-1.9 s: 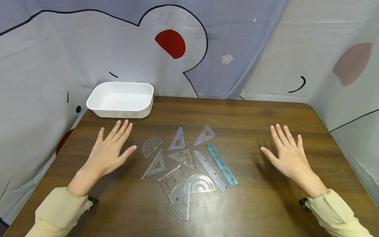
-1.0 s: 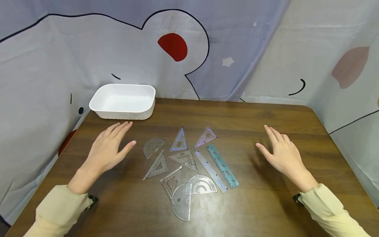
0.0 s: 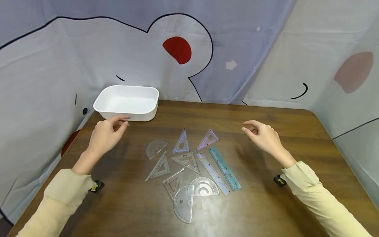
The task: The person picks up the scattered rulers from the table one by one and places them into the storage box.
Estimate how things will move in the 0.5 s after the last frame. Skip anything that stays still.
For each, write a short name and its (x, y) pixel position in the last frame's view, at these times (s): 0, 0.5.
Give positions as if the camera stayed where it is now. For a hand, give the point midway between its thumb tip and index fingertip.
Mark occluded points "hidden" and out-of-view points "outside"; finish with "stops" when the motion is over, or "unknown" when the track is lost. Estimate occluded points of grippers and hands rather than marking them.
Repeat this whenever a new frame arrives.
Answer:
left hand: (128, 120) (119, 107)

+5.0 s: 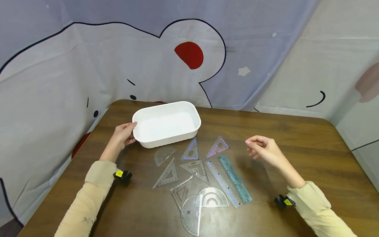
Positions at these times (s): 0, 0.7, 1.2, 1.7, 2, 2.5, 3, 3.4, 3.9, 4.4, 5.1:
purple triangle ruler: (219, 147) (219, 147) (219, 147) (219, 147) (219, 147) (219, 147) (217, 147) (217, 146) (217, 147) (214, 146) (218, 138)
right hand: (242, 142) (239, 143) (235, 141) (232, 138) (228, 137) (218, 137) (214, 139) (213, 143) (217, 146) (217, 145) (217, 134)

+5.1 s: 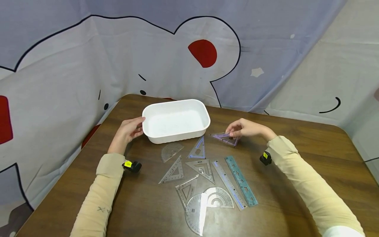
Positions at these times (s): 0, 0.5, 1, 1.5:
purple triangle ruler: (227, 138) (223, 128) (205, 116) (193, 110)
right hand: (225, 134) (223, 126) (207, 114) (195, 109)

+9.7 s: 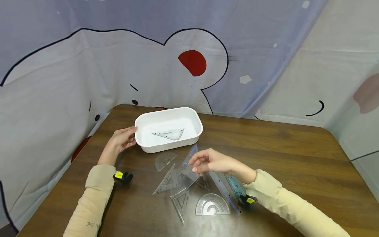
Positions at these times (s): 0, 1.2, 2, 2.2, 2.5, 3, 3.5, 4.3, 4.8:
large clear protractor: (183, 182) (170, 128) (169, 128) (169, 129) stops
right hand: (189, 168) (178, 121) (174, 123) (173, 125) (174, 126) (175, 127) (175, 127) (177, 121) (183, 128)

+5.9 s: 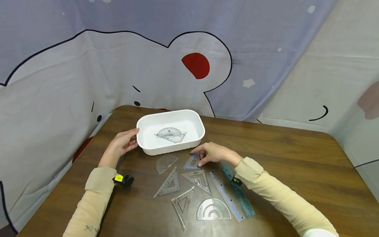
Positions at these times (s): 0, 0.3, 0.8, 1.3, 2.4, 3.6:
blue triangle ruler: (193, 161) (197, 164) (199, 164) (200, 165) (200, 161) hidden
right hand: (193, 158) (196, 160) (201, 159) (204, 160) (207, 155) unknown

